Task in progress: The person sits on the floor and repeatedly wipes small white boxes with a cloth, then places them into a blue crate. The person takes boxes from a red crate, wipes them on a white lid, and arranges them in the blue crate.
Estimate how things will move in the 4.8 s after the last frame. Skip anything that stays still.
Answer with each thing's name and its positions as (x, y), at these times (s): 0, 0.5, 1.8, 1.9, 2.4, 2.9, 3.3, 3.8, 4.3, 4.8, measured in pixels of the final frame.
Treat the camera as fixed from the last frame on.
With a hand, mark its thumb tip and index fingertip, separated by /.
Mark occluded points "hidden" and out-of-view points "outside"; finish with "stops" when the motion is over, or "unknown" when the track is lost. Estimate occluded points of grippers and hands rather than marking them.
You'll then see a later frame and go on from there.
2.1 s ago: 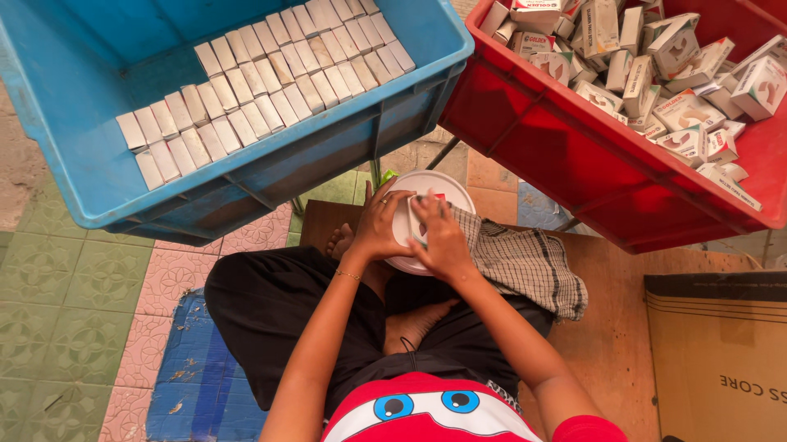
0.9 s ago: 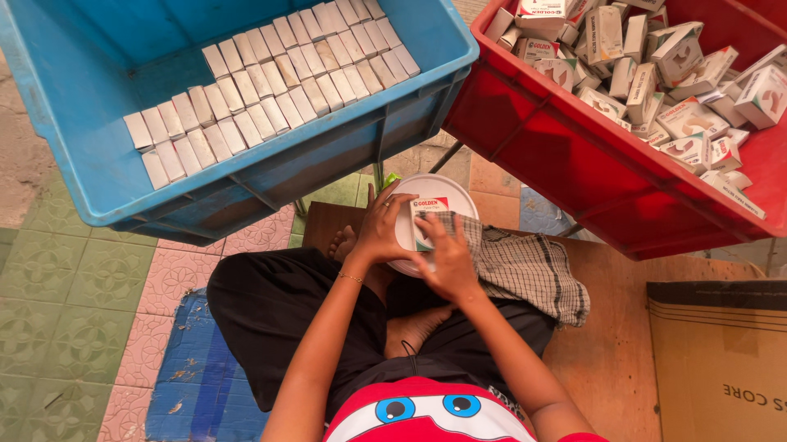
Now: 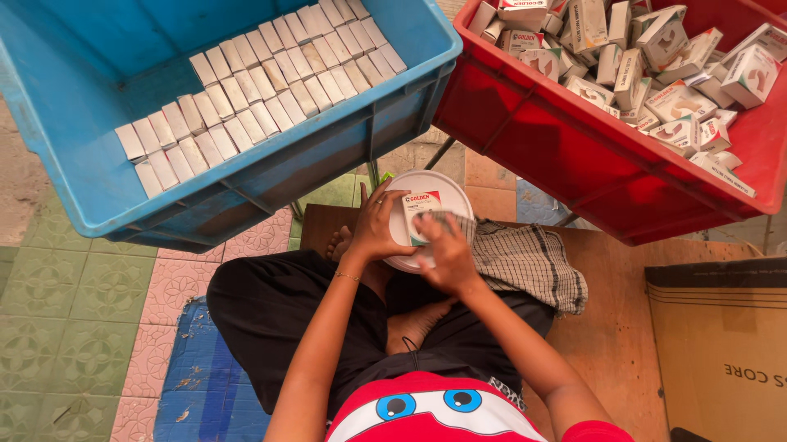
left hand: (415, 250)/(408, 194) (430, 253)/(428, 183) (432, 259)/(429, 196) (431, 259)/(429, 196) (434, 259)/(426, 194) (435, 261)/(428, 196) (434, 260)/(427, 197) (433, 252)/(418, 189) (432, 252)/(420, 188) (412, 251)/(406, 185)
right hand: (413, 259)/(418, 219) (443, 238)/(454, 208) (433, 268)/(417, 230) (434, 270)/(419, 232) (463, 193)/(449, 175) (471, 185)/(453, 167) (450, 208)/(447, 167) (424, 289)/(447, 224) (435, 236)/(452, 195) (432, 246)/(459, 201)

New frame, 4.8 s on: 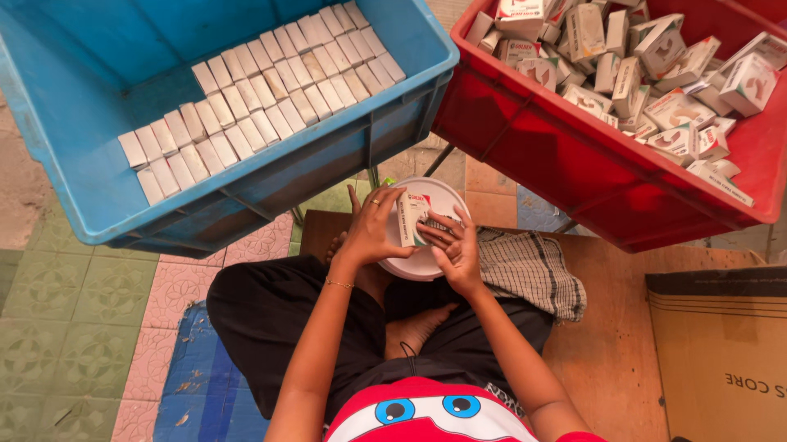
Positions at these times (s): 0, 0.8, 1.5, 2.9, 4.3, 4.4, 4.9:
small white printed box: (413, 220) (418, 216) (423, 210) (420, 222) (405, 214) (403, 211) (239, 94)
checkered cloth: (526, 268) (508, 260) (505, 259) (520, 265) (519, 258) stops
left hand: (411, 255)/(404, 189) (413, 258)/(398, 194) (421, 247)/(412, 196) (425, 254)/(413, 199) (385, 227)/(374, 201) (382, 222)/(374, 190) (188, 108)/(181, 69)
right hand: (430, 250)/(457, 206) (394, 271)/(398, 232) (396, 259)/(406, 224) (427, 243)/(429, 213) (422, 239)/(429, 209) (422, 236)/(434, 206) (254, 128)/(270, 75)

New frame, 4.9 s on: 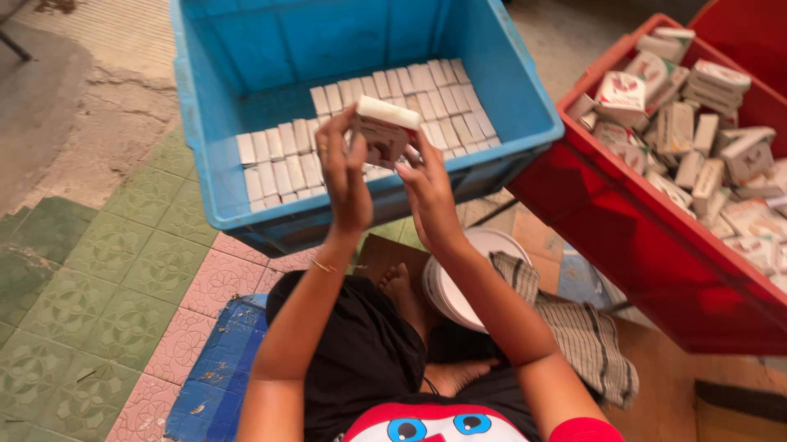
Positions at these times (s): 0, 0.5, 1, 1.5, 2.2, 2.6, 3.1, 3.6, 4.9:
small white printed box: (384, 133) (295, 69) (305, 89) (306, 102) (308, 107) (306, 108) (303, 110) (301, 112) hidden
left hand: (359, 141)/(354, 107) (292, 52)/(287, 48) (305, 80)/(300, 80) (300, 107)/(293, 92) (304, 117)/(291, 95) (319, 60)/(305, 49) (343, 76)/(326, 70) (294, 61)/(268, 95) (358, 76)/(311, 75)
right hand: (398, 166)/(416, 124) (316, 49)/(294, 86) (308, 42)/(302, 86) (293, 55)/(320, 97) (291, 62)/(323, 100) (314, 21)/(323, 40) (478, 141)/(474, 139) (468, 144)/(466, 133) (477, 139)/(483, 145)

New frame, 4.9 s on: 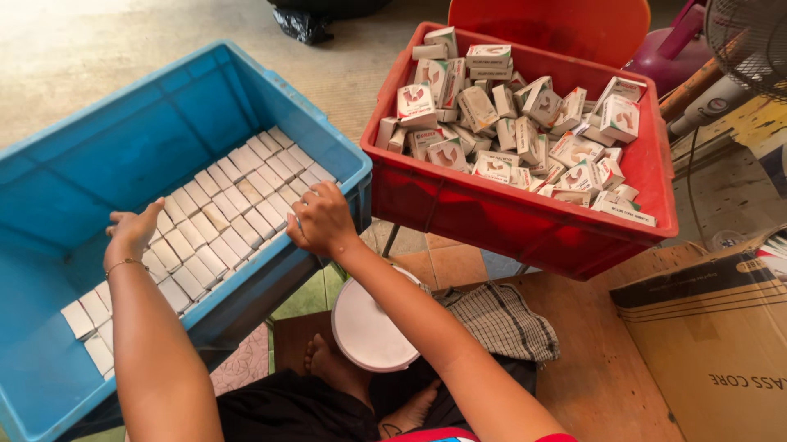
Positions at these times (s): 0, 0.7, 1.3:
left hand: (161, 198)/(111, 217) (473, 124)/(455, 101) (543, 79)/(524, 90)
right hand: (289, 217)/(302, 215) (545, 133)/(528, 131) (566, 112)/(565, 119)

